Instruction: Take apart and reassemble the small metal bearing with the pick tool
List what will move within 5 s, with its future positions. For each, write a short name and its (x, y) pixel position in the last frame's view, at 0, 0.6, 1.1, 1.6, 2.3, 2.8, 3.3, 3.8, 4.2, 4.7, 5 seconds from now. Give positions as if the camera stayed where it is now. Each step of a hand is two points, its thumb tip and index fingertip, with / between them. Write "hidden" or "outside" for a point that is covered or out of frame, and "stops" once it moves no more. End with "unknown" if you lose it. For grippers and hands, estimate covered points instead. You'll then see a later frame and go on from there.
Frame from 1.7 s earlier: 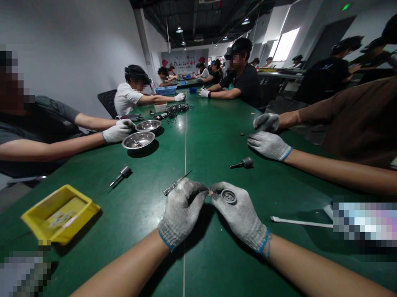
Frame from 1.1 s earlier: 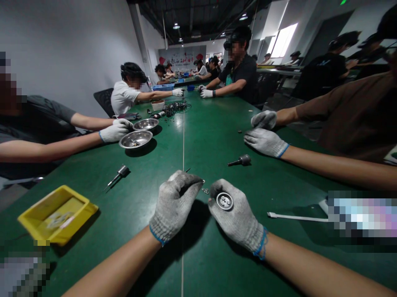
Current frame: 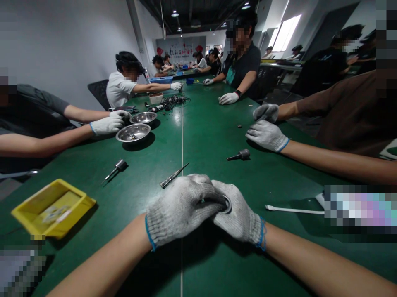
cylindrical metal bearing with shaft: (225, 203) (224, 204) (221, 202) (218, 202) (220, 204) (222, 200) (228, 185) (219, 191) (206, 181) stops
left hand: (223, 205)/(231, 210) (219, 204)/(214, 205) (223, 202)/(206, 200) (221, 204)/(204, 201) (205, 202)/(193, 199) (206, 190)/(197, 203) (226, 205)/(219, 197) (222, 201)/(217, 210) (218, 191)/(216, 194) (215, 195)/(208, 194) (214, 195)/(211, 195)
right hand: (203, 210)/(206, 207) (204, 210)/(199, 211) (210, 213)/(200, 208) (209, 213)/(197, 209) (207, 210)/(207, 209) (209, 198)/(210, 196) (213, 183)/(217, 180) (206, 191)/(205, 187) (208, 186)/(207, 173) (202, 187)/(203, 183) (203, 186)/(207, 184)

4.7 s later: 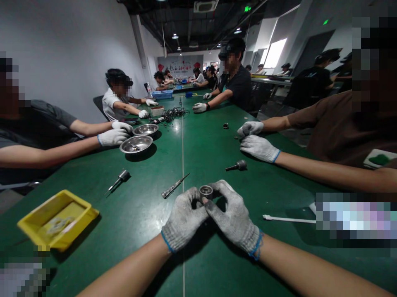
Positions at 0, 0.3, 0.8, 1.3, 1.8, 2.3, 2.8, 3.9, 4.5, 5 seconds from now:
cylindrical metal bearing with shaft: (206, 193) (209, 194) (209, 194) (209, 194) (204, 191) (131, 158) hidden (134, 183) (130, 182) (127, 182)
left hand: (215, 205)/(209, 204) (215, 205)/(211, 206) (214, 206)/(209, 209) (210, 205)/(210, 194) (207, 201)/(205, 186) (145, 163)/(143, 161) (139, 186)/(134, 185) (127, 166)/(123, 172) (134, 179)/(132, 180) (169, 174)/(171, 172)
right hand: (203, 198)/(203, 194) (204, 196)/(207, 194) (205, 199)/(210, 195) (206, 198)/(210, 195) (205, 197)/(206, 192) (209, 192)/(207, 192) (205, 196)/(203, 198) unknown

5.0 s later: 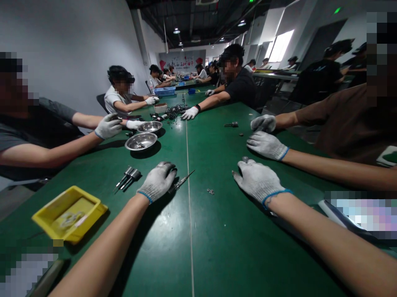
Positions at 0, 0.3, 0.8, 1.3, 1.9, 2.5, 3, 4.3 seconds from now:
cylindrical metal bearing with shaft: (245, 159) (241, 162) (238, 170) (221, 175) (223, 186) (227, 192) (229, 191) (231, 192)
left hand: (175, 170)/(176, 168) (169, 167)/(171, 163) (172, 168)/(174, 169) (197, 184)/(200, 182) (206, 193)/(206, 196) (207, 191)/(209, 190) (209, 190)/(210, 190) (212, 193)/(211, 192)
right hand: (235, 172)/(239, 169) (245, 172)/(240, 163) (242, 175)/(243, 166) (222, 182)/(216, 174) (216, 190)/(216, 182) (214, 192)/(211, 187) (214, 192)/(211, 196) (215, 193)/(213, 197)

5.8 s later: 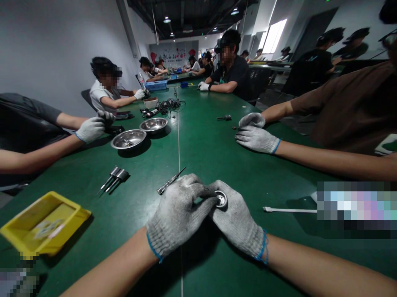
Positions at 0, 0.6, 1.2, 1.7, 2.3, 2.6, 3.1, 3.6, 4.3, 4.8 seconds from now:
cylindrical metal bearing with shaft: (220, 200) (219, 202) (218, 203) (222, 192) (222, 192) (221, 191) (223, 191) (220, 199) (219, 200) (217, 200)
left hand: (214, 197)/(216, 196) (214, 199)/(219, 205) (213, 200)/(217, 207) (197, 182)/(204, 182) (202, 192)/(200, 193) (202, 192)/(200, 193) (197, 185)/(202, 187) (215, 197)/(219, 198) (213, 198)/(213, 199) (217, 199)/(208, 198)
right hand: (208, 201)/(207, 200) (207, 201)/(209, 206) (207, 202)/(208, 206) (211, 192)/(210, 193) (210, 192)/(210, 191) (209, 192)/(209, 190) (213, 194)/(210, 189) (212, 205)/(206, 200) stops

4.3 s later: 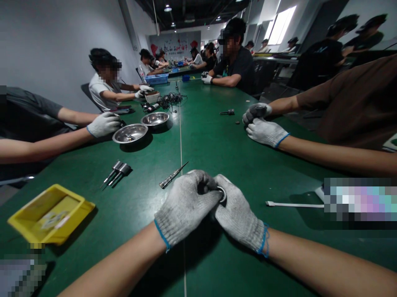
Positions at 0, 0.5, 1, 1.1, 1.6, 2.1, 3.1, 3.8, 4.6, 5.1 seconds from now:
cylindrical metal bearing with shaft: (221, 194) (219, 195) (222, 191) (225, 190) (231, 192) (227, 192) (231, 189) (225, 194) (222, 197) (221, 197)
left hand: (216, 193)/(215, 193) (219, 194)/(210, 192) (197, 179)/(203, 178) (198, 181)/(203, 179) (204, 185)/(205, 185) (203, 184)/(204, 184) (205, 183)/(208, 182) (220, 194)/(226, 196) (215, 195)/(215, 198) (216, 197)/(212, 199)
right hand: (211, 199)/(206, 195) (211, 200)/(206, 196) (214, 197)/(211, 193) (216, 194)/(212, 191) (214, 188)/(214, 186) (211, 189)/(208, 189) (211, 185)/(208, 188) (210, 192)/(209, 195) (208, 194)/(211, 201) (207, 194)/(211, 202)

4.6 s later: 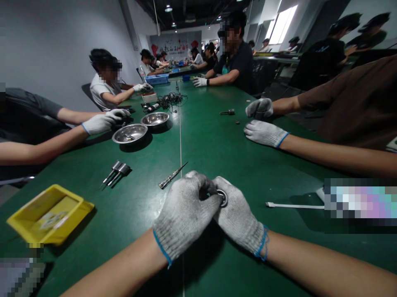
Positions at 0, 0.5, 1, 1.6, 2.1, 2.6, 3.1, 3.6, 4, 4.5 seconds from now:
left hand: (214, 195)/(214, 198) (215, 198)/(211, 200) (205, 183)/(201, 193) (223, 206)/(226, 210) (223, 206)/(227, 205) (221, 206)/(222, 213) (221, 206)/(224, 213) (221, 205)/(226, 209) (222, 207)/(227, 208) (223, 208)/(223, 216)
right hand: (207, 194)/(210, 201) (206, 195)/(210, 203) (209, 190)/(209, 191) (206, 193)/(206, 195) (205, 192)/(201, 188) (204, 192)/(201, 186) (205, 192)/(201, 186) (206, 191)/(203, 187) stops

